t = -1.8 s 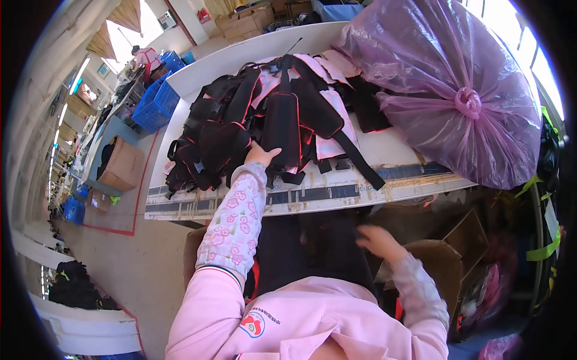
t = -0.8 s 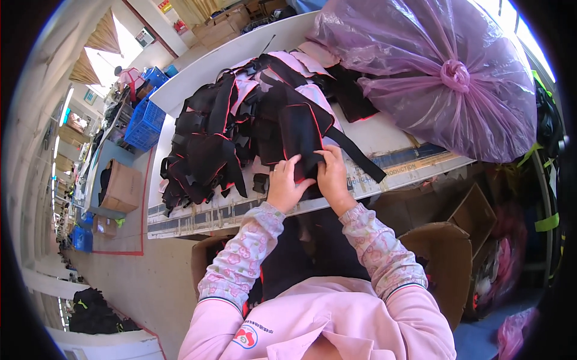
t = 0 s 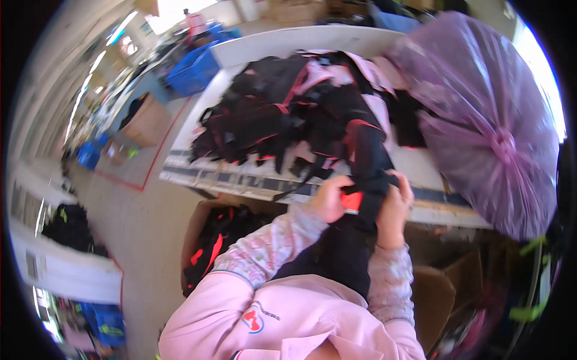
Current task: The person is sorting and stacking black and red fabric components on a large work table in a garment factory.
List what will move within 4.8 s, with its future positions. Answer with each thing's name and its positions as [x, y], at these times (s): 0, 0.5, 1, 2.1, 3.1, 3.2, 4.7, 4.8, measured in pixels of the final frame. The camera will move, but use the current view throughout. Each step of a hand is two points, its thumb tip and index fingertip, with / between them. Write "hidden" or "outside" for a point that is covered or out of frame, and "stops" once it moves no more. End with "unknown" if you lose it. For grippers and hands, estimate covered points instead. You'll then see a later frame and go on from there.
black and red padded strap: [368, 166] [389, 177] [375, 164] [391, 172] [399, 180] [406, 187] [413, 299] [397, 322]
left hand: [354, 190]/[359, 191] [371, 176]/[366, 179] [353, 164]/[355, 175] [399, 203]/[388, 192] [404, 143]/[390, 142] [422, 147]/[407, 146] [436, 171]/[436, 169] [395, 155]/[392, 156]
right hand: [390, 182]/[387, 175] [401, 179]/[401, 178] [388, 176]/[394, 174] [409, 172]/[400, 175] [392, 251]/[394, 260] [404, 259]/[404, 268] [386, 356]/[397, 349] [377, 344]/[386, 336]

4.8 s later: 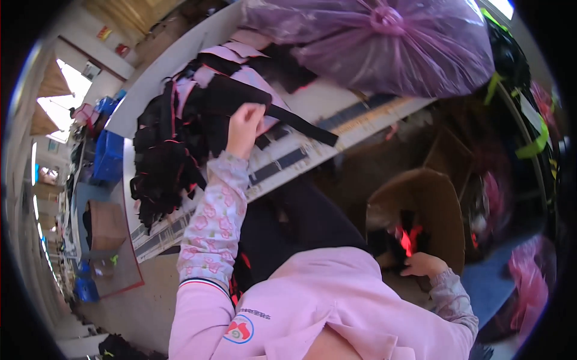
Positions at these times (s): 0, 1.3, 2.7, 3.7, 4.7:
black and red padded strap: [234, 95] [260, 138] [251, 171] [281, 157] [276, 145]
left hand: [266, 111]/[266, 113] [291, 167]/[273, 149] [275, 170]/[266, 154] [269, 173]/[272, 169] [285, 153]/[282, 141]
right hand: [401, 270]/[404, 258] [306, 176]/[293, 159] [298, 150]/[288, 137] [331, 123]/[322, 141] [294, 171]/[308, 140]

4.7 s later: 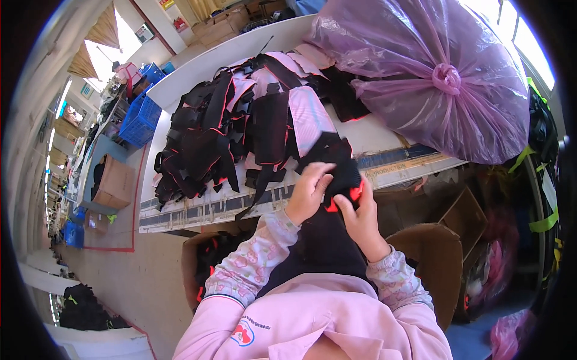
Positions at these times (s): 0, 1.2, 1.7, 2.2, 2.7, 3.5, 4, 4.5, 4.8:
black and red padded strap: [337, 171] [357, 205] [396, 289] hidden hidden hidden hidden hidden hidden
black and red padded strap: [270, 128] [270, 128] [263, 118] [328, 193] [322, 159] [329, 169] [327, 167] [335, 182] [337, 169]
left hand: [334, 178]/[334, 166] [315, 115]/[312, 113] [261, 148]/[264, 136] [276, 172]/[291, 167] [324, 200]/[322, 184] [317, 195]/[316, 179] [315, 188]/[332, 186] [316, 167]/[327, 168] [303, 175]/[313, 177]
right hand: [338, 197]/[358, 172] [414, 296]/[408, 302] [387, 256]/[389, 249] [360, 171]/[320, 175] [336, 195]/[339, 172] [339, 184]/[340, 178] [351, 180]/[350, 173] [351, 167]/[351, 168] [353, 175]/[357, 176]

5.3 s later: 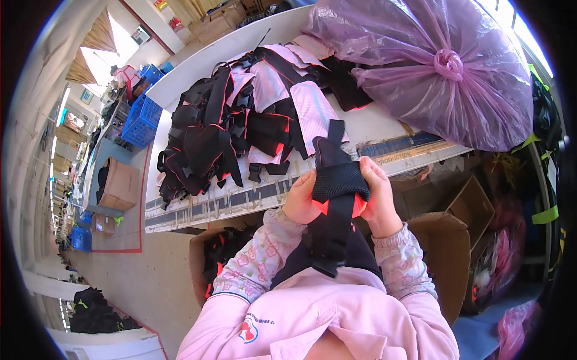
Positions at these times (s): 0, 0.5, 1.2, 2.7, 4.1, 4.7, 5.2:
black and red padded strap: [339, 180] [332, 158] [319, 163] hidden hidden hidden hidden
pink, black and red padded strap: [315, 114] [315, 114] [315, 114] [337, 150] [340, 159] [333, 180] [352, 168]
left hand: [310, 173]/[332, 171] [311, 154]/[303, 143] [307, 141]/[311, 151] [328, 184]/[335, 183] [320, 175]/[322, 171] [317, 166]/[328, 166] [330, 185]/[337, 176]
right hand: [365, 157]/[355, 164] [332, 188]/[351, 164] [315, 188]/[332, 158] [337, 183]/[351, 155] [350, 168]/[351, 166] [345, 170]/[340, 168] [368, 167]/[364, 166]

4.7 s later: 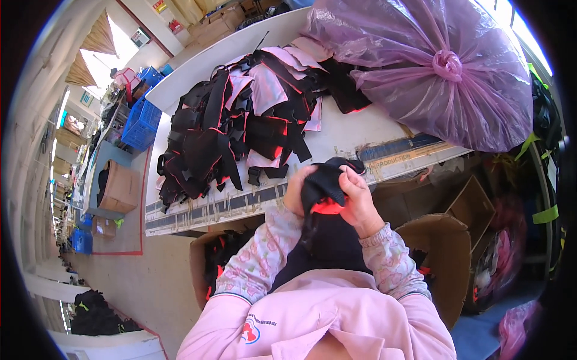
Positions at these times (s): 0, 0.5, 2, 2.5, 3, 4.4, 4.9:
pink, black and red padded strap: [326, 186] [346, 172] [340, 168] [334, 159] [314, 189] hidden hidden
black and red padded strap: [202, 151] [202, 151] [202, 151] [202, 151] [202, 151] [331, 163] [344, 165]
left hand: [313, 170]/[325, 170] [327, 189]/[334, 179] [330, 163]/[331, 169] [332, 147]/[333, 152] [267, 91]/[261, 99] [328, 150]/[319, 125] [356, 210]/[348, 184]
right hand: [341, 174]/[336, 172] [364, 170]/[361, 170] [347, 196]/[356, 172] [343, 181]/[353, 159] [354, 243]/[356, 255] [341, 158]/[347, 148] [373, 198]/[367, 186]

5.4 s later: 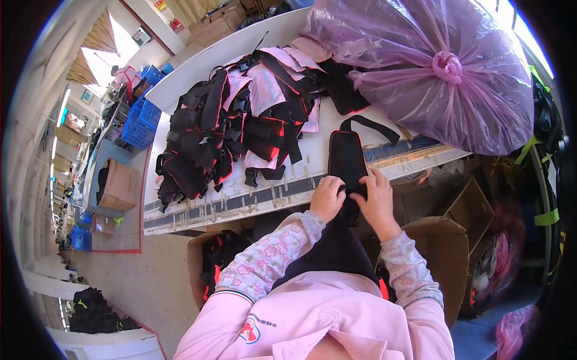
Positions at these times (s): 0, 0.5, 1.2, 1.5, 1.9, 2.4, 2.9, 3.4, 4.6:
black and red padded strap: [347, 164] [352, 176] [335, 179] [338, 187] [344, 184] [343, 193] [335, 173] [331, 188] [331, 195]
left hand: [345, 194]/[344, 185] [331, 190]/[333, 180] [326, 183]/[331, 180] [325, 171]/[333, 173] [318, 188]/[328, 190] [313, 183]/[326, 182] [313, 175]/[312, 173] [325, 171]/[324, 179] [303, 93]/[297, 98]
right hand: [362, 191]/[367, 184] [360, 183]/[360, 175] [356, 185]/[363, 181] [359, 177]/[359, 177] [365, 178]/[368, 181] [377, 175]/[369, 181] [341, 195]/[352, 173] [334, 211]/[345, 176] [382, 279]/[378, 278]

